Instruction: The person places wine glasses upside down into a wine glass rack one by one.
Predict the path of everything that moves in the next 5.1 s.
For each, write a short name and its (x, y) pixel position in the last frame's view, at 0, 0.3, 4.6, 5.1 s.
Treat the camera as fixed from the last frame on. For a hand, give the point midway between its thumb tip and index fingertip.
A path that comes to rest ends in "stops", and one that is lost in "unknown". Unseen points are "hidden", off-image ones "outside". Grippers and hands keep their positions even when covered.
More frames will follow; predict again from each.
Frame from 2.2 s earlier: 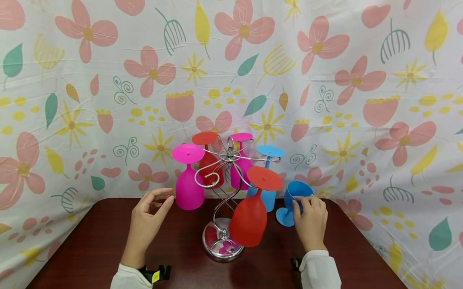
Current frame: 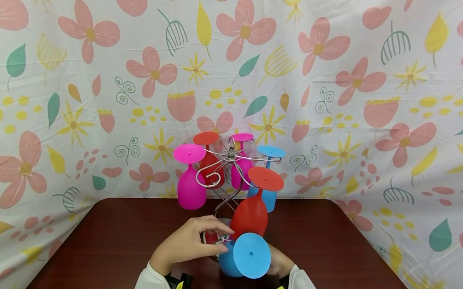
blue plastic wine glass: (243, 257) (238, 257) (214, 226) (215, 214)
left hand: (236, 241) (242, 248) (232, 206) (229, 185)

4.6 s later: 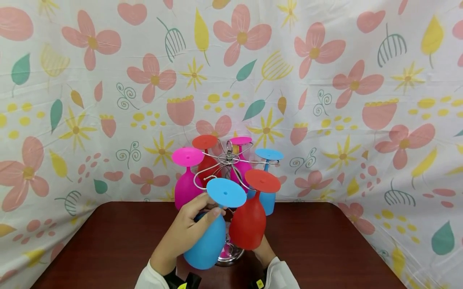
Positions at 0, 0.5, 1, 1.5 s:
blue plastic wine glass: (211, 227) (212, 215) (206, 213) (207, 214)
left hand: (229, 208) (226, 187) (213, 188) (213, 194)

